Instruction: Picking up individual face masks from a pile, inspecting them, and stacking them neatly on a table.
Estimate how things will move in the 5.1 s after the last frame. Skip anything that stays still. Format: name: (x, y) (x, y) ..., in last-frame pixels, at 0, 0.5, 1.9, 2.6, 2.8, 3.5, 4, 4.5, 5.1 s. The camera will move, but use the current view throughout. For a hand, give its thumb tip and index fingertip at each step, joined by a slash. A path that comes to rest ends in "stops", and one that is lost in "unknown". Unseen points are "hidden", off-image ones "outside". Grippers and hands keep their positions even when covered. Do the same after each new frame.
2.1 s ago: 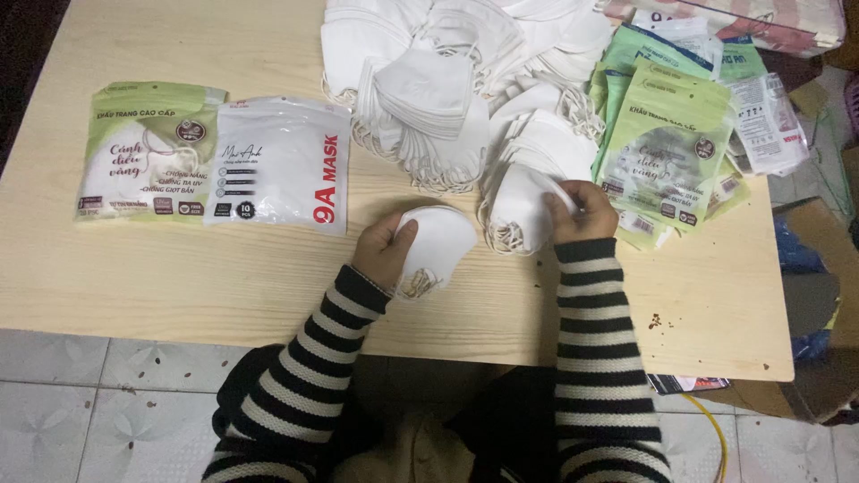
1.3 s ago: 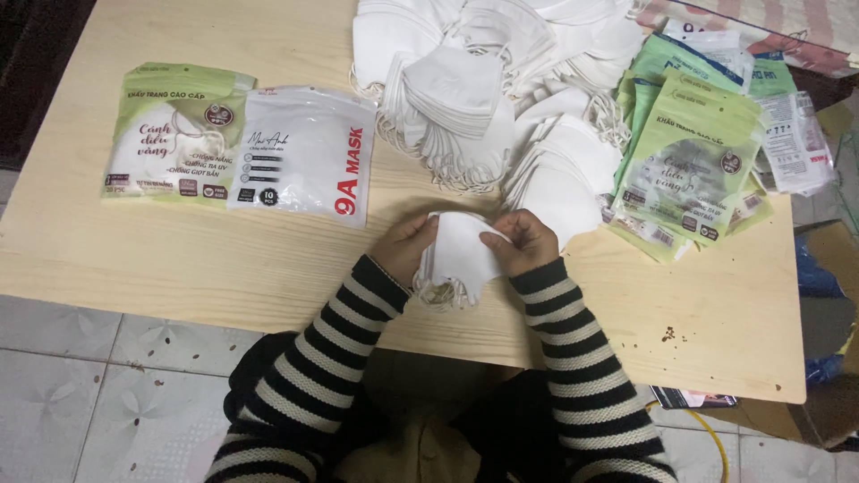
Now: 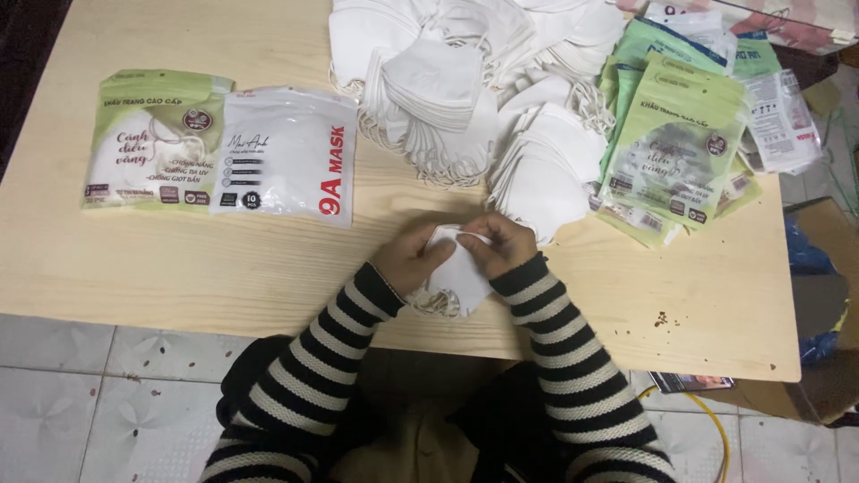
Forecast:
stack of white face masks: (452, 271) (456, 253) (453, 249) (451, 254) (453, 251) (453, 249) (445, 254) (448, 238) (438, 229)
white face mask: hidden (544, 183) (534, 197) (455, 248) hidden hidden hidden hidden hidden
white face mask: hidden hidden hidden hidden (541, 182) (527, 195) (466, 245) hidden hidden
left hand: (441, 250)/(451, 223) (439, 220)/(444, 201) (433, 219)/(438, 210) (435, 211)/(446, 214) (434, 217)/(441, 202) (428, 228)/(446, 222) (440, 220)/(441, 217) (424, 211)/(417, 214) (403, 207)/(409, 203)
right hand: (458, 237)/(464, 228) (539, 205)/(568, 175) (568, 182)/(570, 181) (472, 229)/(477, 220) (483, 213)/(491, 207) (549, 188)/(558, 182) (480, 228)/(489, 215) (539, 210)/(564, 191) (565, 189)/(567, 188)

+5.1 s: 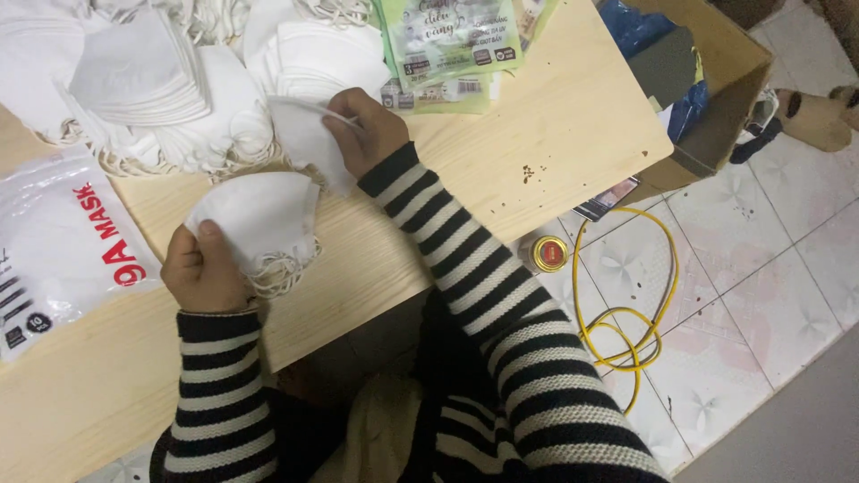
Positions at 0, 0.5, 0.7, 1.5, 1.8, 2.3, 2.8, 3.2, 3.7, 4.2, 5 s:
stack of white face masks: (259, 225) (272, 235) (271, 237) (265, 230) (266, 229) (264, 241) (272, 242) (284, 231) (284, 234) (280, 232) (272, 233)
white face mask: (309, 138) (284, 227) (278, 232) hidden hidden hidden hidden hidden hidden hidden hidden
white face mask: hidden hidden hidden (318, 125) (318, 125) (290, 179) (286, 229) hidden hidden hidden hidden
white face mask: hidden hidden hidden hidden hidden hidden hidden hidden (317, 135) (317, 136) (275, 225)
left hand: (199, 229)/(207, 220) (218, 228)/(235, 224) (235, 228)/(246, 218) (212, 225)/(223, 213) (213, 226)/(222, 217) (219, 224)/(230, 216) (229, 217)/(244, 208) (229, 223)/(240, 213) (230, 228)/(238, 219) (231, 224)/(242, 216) (199, 213)/(227, 201)
right hand: (328, 115)/(332, 112) (281, 193)/(283, 179) (268, 205)/(270, 191) (345, 139)/(346, 100) (350, 140)/(353, 106) (302, 144)/(312, 125) (289, 199)/(291, 186) (336, 137)/(345, 104) (347, 135)/(354, 112) (344, 112)/(329, 101) (291, 174)/(286, 165)

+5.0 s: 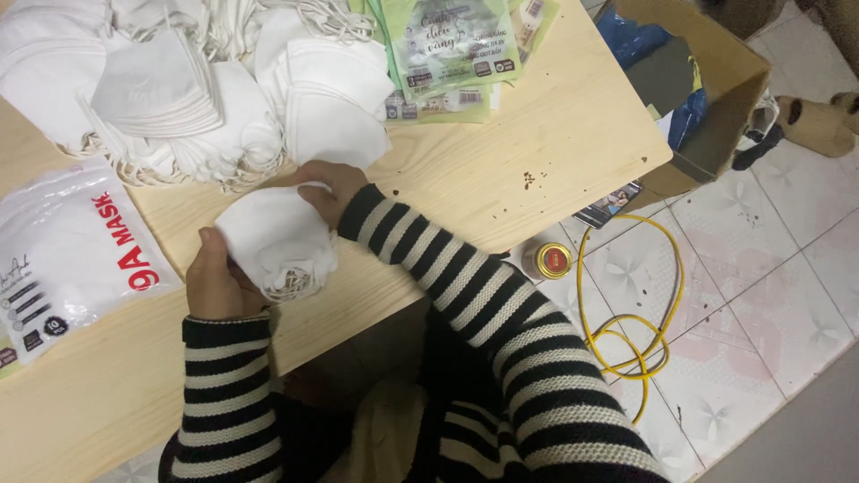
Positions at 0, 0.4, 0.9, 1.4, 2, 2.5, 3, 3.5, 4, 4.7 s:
stack of white face masks: (277, 241) (280, 249) (277, 243) (284, 240) (277, 240) (289, 237) (294, 242) (296, 242) (283, 247) (294, 242)
white face mask: (279, 233) (275, 185) (277, 235) hidden hidden hidden hidden hidden hidden hidden
white face mask: hidden hidden hidden (326, 133) (320, 135) (294, 228) hidden hidden hidden hidden
white face mask: hidden hidden hidden hidden hidden hidden (321, 132) (320, 130) (289, 230) hidden
left hand: (206, 222)/(234, 211) (222, 237)/(238, 228) (205, 226)/(224, 220) (225, 230)/(220, 212) (218, 233)/(220, 217) (235, 228)/(247, 215) (241, 229)/(259, 222) (239, 230)/(257, 223) (227, 230)/(252, 226) (241, 229)/(257, 223)
right hand: (295, 185)/(290, 176) (307, 147)/(298, 138) (291, 194)/(285, 185) (349, 160)/(360, 106) (348, 109)/(350, 101) (299, 195)/(303, 184) (348, 154)/(355, 117) (348, 137)/(352, 125) (304, 219)/(308, 196) (353, 154)/(365, 114)

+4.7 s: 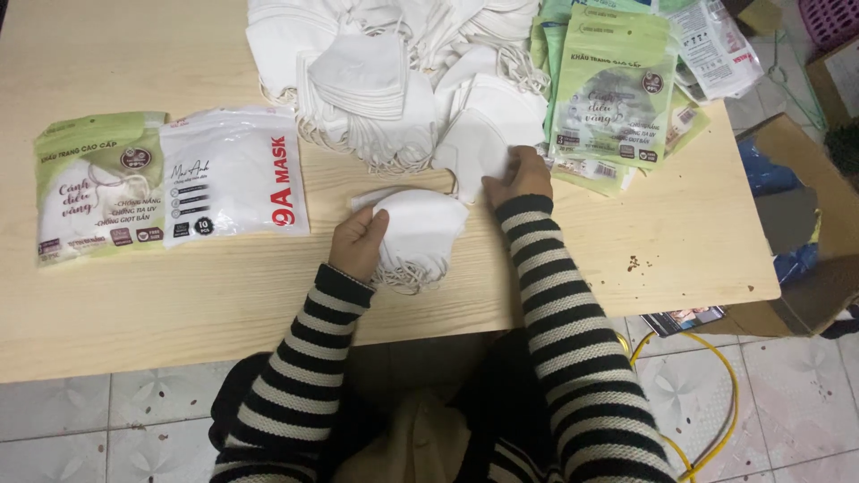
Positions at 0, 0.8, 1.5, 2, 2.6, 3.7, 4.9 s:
stack of white face masks: (419, 235) (412, 239) (420, 235) (421, 236) (417, 237) (397, 225) (471, 140)
white face mask: (472, 153) (430, 217) hidden hidden hidden hidden hidden
white face mask: hidden (473, 143) (475, 148) (480, 155) (425, 225) hidden hidden
left hand: (384, 208)/(396, 207) (378, 204)/(394, 210) (384, 218)/(392, 211) (392, 226)/(399, 207) (380, 207)/(396, 216) (356, 198)/(345, 178) (362, 201)/(376, 202)
right hand: (486, 182)/(511, 153) (449, 208)/(457, 196) (488, 177)/(518, 145) (520, 148)/(529, 141) (448, 201)/(454, 194) (437, 183)/(454, 171) (484, 169)/(510, 128)

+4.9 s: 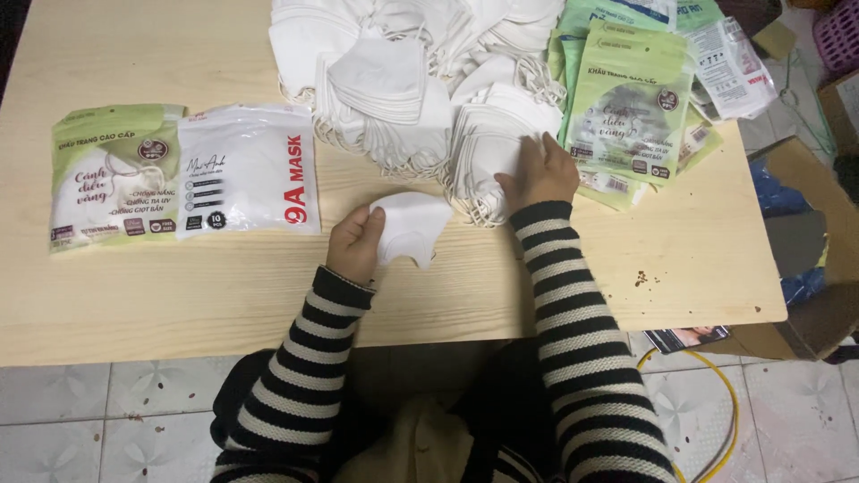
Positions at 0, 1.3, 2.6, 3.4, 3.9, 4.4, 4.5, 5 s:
small stack of white face masks: (409, 225) (402, 225) (421, 235) (418, 237) (421, 232) (410, 229) (405, 227) (421, 240)
white face mask: hidden hidden (488, 182) (425, 235) hidden hidden hidden hidden
white face mask: hidden hidden hidden hidden hidden (483, 180) (471, 190) (426, 239)
right hand: (498, 178)/(527, 139) (482, 188)/(487, 179) (499, 178)/(517, 160) (420, 242)/(428, 216) (502, 180)/(531, 142) (503, 173)/(513, 165) (473, 183)/(491, 173) (434, 224)/(446, 214)

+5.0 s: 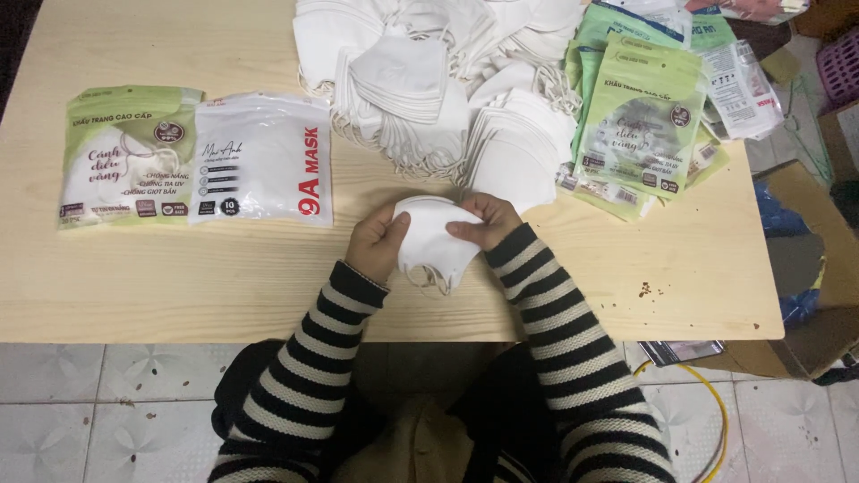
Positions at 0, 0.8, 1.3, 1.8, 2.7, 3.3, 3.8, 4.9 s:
small stack of white face masks: (432, 241) (432, 237) (415, 233) (433, 242) (430, 234) (425, 239) (437, 239) (426, 243)
white face mask: hidden (497, 181) (476, 212) (437, 238) hidden hidden hidden hidden
white face mask: hidden hidden hidden hidden (490, 171) (430, 238) hidden hidden
white face mask: hidden hidden hidden hidden hidden hidden (497, 168) (462, 220)
right hand: (446, 227)/(457, 217) (517, 182)/(528, 174) (490, 195)/(496, 188) (456, 212)/(462, 201) (512, 164)/(514, 159) (435, 219)/(439, 208) (506, 190)/(529, 162) (477, 202)/(483, 190)

